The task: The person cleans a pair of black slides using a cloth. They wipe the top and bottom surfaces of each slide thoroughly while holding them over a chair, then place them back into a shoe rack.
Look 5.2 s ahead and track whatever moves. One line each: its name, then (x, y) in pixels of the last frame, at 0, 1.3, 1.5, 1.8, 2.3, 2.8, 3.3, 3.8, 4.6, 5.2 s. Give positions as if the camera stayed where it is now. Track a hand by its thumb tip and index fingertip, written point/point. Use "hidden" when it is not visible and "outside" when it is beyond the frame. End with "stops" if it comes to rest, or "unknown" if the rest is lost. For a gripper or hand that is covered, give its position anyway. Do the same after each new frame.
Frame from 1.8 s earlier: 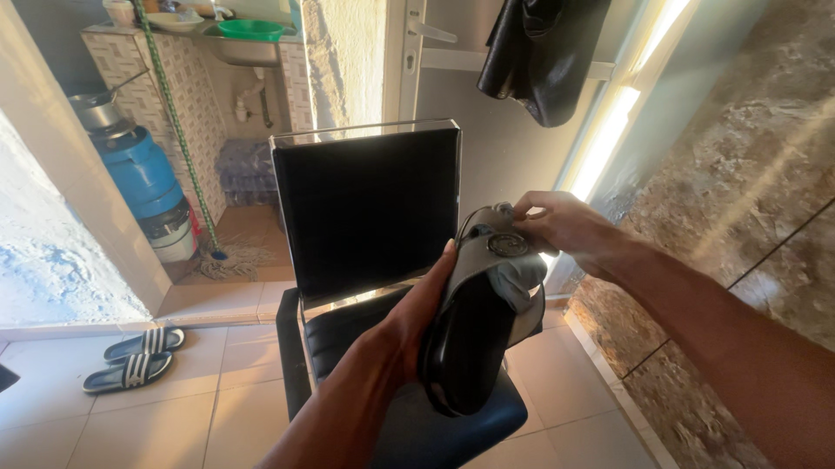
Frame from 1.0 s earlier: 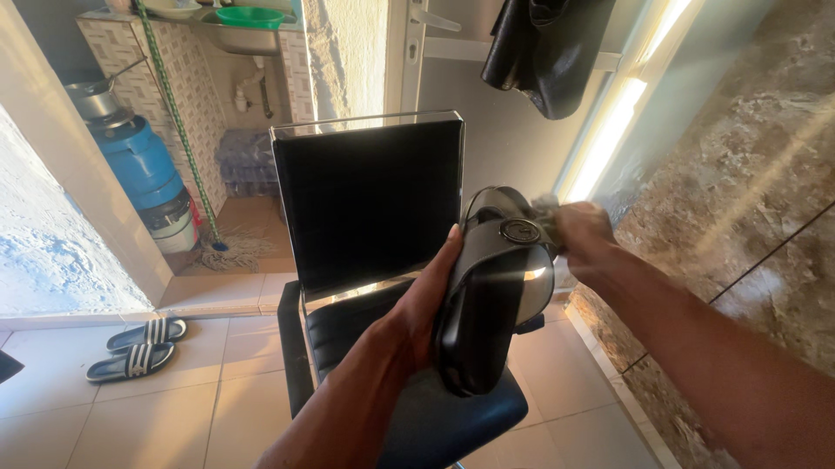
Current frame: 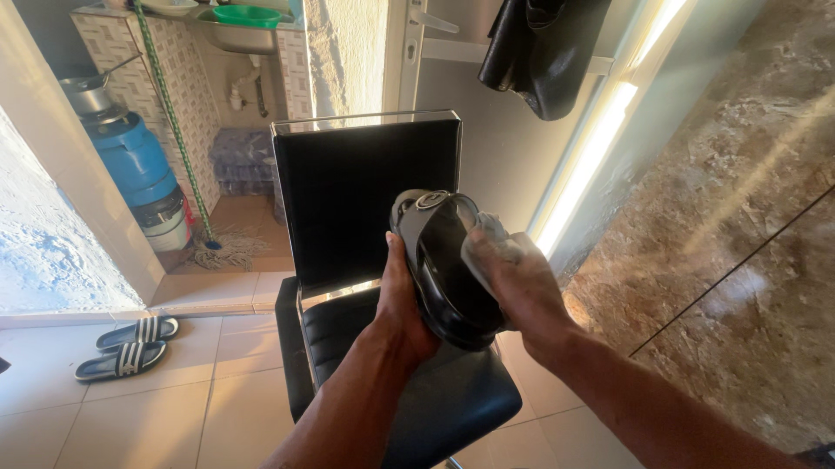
black slide with grey straps: (446, 268) (469, 283) (475, 291) (478, 285) (464, 293) (625, 292) outside outside outside outside
grey cloth: (487, 248) (539, 218) (555, 228) (538, 291) (529, 306) (681, 379) outside outside outside outside
left hand: (386, 238)/(438, 258) (419, 235)/(477, 264) (427, 237)/(493, 264) (422, 240)/(490, 262) (412, 250)/(481, 268) (574, 245)/(627, 271) outside outside outside outside
right hand: (477, 235)/(486, 252) (541, 205)/(535, 213) (561, 192)/(536, 198) (543, 248)/(524, 246) (506, 303)/(514, 299) (662, 341)/(633, 334) outside outside outside outside

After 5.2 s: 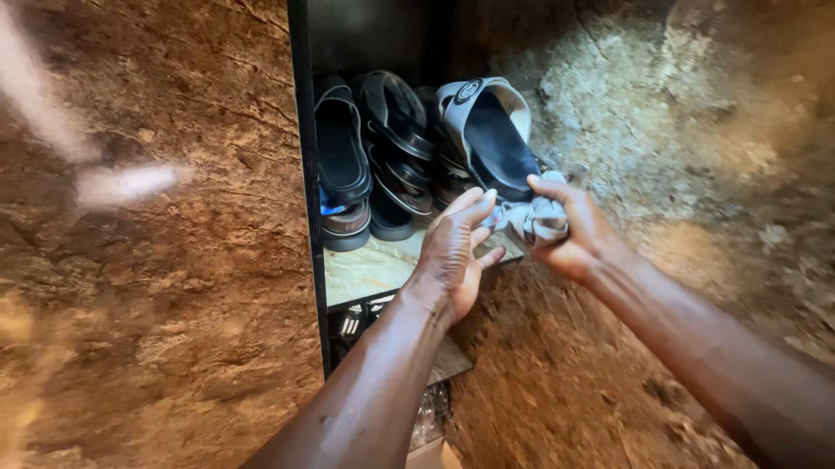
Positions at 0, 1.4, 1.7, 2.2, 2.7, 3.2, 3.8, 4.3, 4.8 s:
black slide with grey straps: (489, 138) (472, 98) stops
grey cloth: (535, 216) (492, 211) (489, 242) (483, 231) (458, 215) (458, 217) (461, 215) (463, 222) (463, 222)
left hand: (488, 197)/(485, 189) (472, 191)/(494, 195) (467, 223)/(487, 234) (447, 226)/(430, 228) (467, 229)/(465, 224) (458, 229)/(461, 224) (457, 229)/(459, 225) (429, 236)/(431, 234) (360, 242)/(406, 243)
right hand: (531, 179)/(523, 180) (520, 163)/(489, 187) (493, 203)/(479, 213) (478, 232)/(479, 232) (463, 257)/(462, 225) (470, 256)/(452, 216) (469, 255)/(457, 223) (483, 250)/(471, 243) (509, 247)/(490, 254)

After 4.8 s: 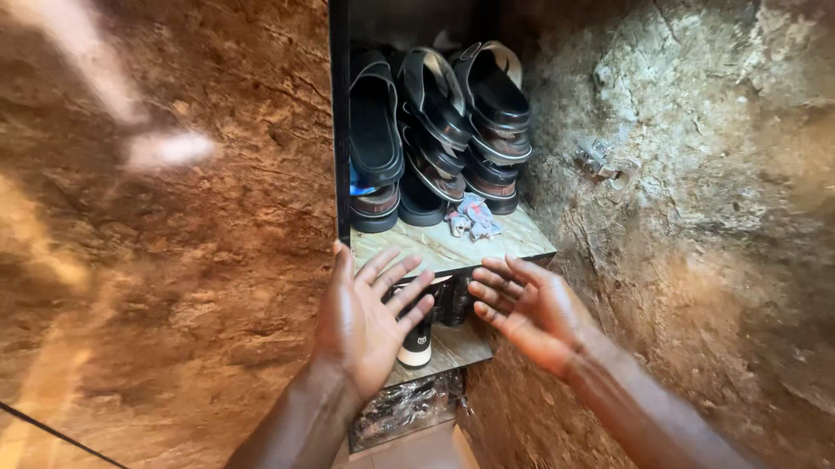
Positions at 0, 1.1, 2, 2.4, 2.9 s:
left hand: (336, 247)/(395, 249) (323, 247)/(395, 248) (344, 258)/(403, 256) (345, 320)/(399, 297) outside/(356, 405)
right hand: (512, 263)/(491, 268) (535, 255)/(500, 266) (551, 256)/(517, 269) (541, 276)/(507, 291) (515, 342)/(483, 365)

